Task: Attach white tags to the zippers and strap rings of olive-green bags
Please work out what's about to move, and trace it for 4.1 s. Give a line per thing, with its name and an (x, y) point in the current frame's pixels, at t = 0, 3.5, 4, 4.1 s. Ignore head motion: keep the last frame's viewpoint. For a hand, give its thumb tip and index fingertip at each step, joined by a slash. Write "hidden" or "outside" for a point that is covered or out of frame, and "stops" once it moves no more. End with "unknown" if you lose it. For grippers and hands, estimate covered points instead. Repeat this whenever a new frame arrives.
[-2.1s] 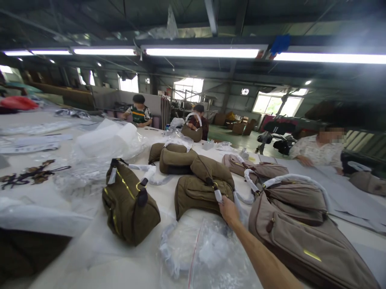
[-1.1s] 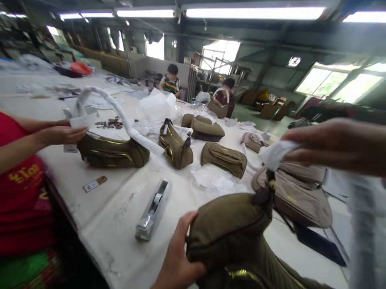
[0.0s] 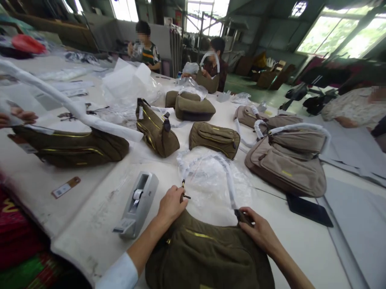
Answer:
olive-green shoulder bag: (208, 261) (236, 215) stops
clear plastic bag of white tags: (212, 175) (225, 173) (231, 176) (230, 174)
left hand: (183, 199)/(185, 194) (226, 182)/(226, 178) (219, 181)/(222, 181) (217, 182)/(221, 182)
right hand: (242, 223)/(237, 212) (242, 176)/(237, 173) (260, 200)/(254, 204) (256, 199)/(249, 200)

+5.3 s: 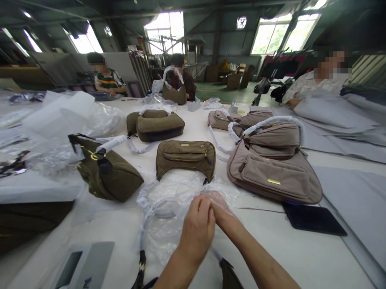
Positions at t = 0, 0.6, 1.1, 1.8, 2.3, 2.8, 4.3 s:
olive-green shoulder bag: (230, 278) (230, 278) (230, 278) (230, 278) (230, 278) (230, 278) outside
clear plastic bag of white tags: (208, 201) (195, 203) (206, 185) (207, 190) (206, 190) (207, 190) (199, 198)
left hand: (200, 214)/(203, 205) (182, 191)/(186, 194) (201, 178)/(202, 176) (170, 218)/(170, 206) unknown
right hand: (197, 199)/(200, 203) (207, 237)/(202, 222) (212, 186)/(203, 179) (211, 181)/(208, 183) (212, 193)/(213, 190) (213, 186)/(213, 185) unknown

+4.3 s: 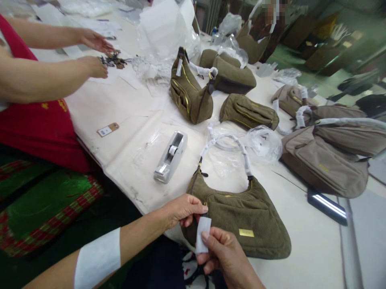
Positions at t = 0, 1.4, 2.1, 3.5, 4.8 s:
olive-green shoulder bag: (238, 218) (240, 221) (239, 227) (240, 228) (243, 228)
white tag: (203, 235) (203, 217) (192, 218) (193, 209) (191, 208)
left hand: (209, 207)/(200, 216) (207, 207)/(199, 218) (201, 205)/(194, 214) (201, 208)/(197, 214) (198, 209)/(197, 209)
right hand: (201, 230)/(199, 242) (206, 206)/(203, 230) (203, 225)/(198, 212) (201, 206)/(202, 211) (201, 210)/(203, 217)

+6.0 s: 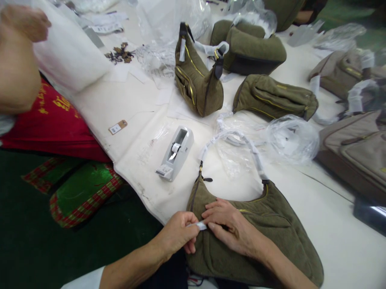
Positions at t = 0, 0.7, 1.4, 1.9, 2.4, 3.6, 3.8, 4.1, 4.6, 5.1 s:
olive-green shoulder bag: (258, 234) (245, 216) (239, 203) (243, 214) (248, 227) (245, 218) (247, 221) (250, 223) (255, 223) (254, 224)
white tag: (200, 226) (198, 223) hidden hidden hidden (211, 216) (209, 218) (206, 219) (197, 217) (207, 217)
piece of clear tape: hidden hidden (164, 170) (152, 180) (165, 189) (214, 214) (212, 214) (211, 214) hidden hidden
left hand: (201, 229)/(199, 230) (205, 217)/(206, 219) (215, 215)/(213, 223) unknown
right hand: (207, 226)/(200, 227) (206, 216)/(203, 217) (159, 169)/(167, 169) (147, 180)/(160, 182) (163, 193)/(171, 196) (213, 215)/(221, 227) (212, 217)/(218, 225) (211, 213)/(221, 211) (201, 211)/(207, 213) (224, 187)/(217, 172)

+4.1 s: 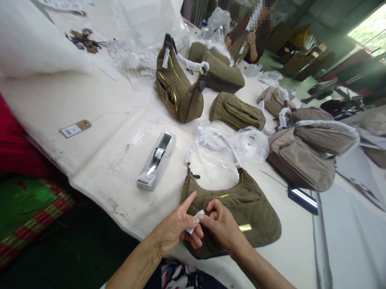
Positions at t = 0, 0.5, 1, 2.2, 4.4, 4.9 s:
olive-green shoulder bag: (234, 215) (237, 214) (236, 216) (246, 239) (245, 202) (216, 214)
clear plastic bag of white tags: (252, 145) (252, 145) (252, 145) (252, 145) (269, 143) (260, 146)
white tag: (195, 222) (187, 222) (197, 219) (212, 208) hidden hidden
left hand: (199, 217)/(193, 197) (199, 212)/(194, 197) (203, 218)/(193, 206) (206, 199)/(211, 196) (220, 173)/(211, 181) (234, 176)/(231, 183)
right hand: (201, 214)/(208, 211) (191, 215)/(196, 215) (209, 188)/(203, 174) (221, 185)/(216, 184) (254, 149)/(255, 151) unknown

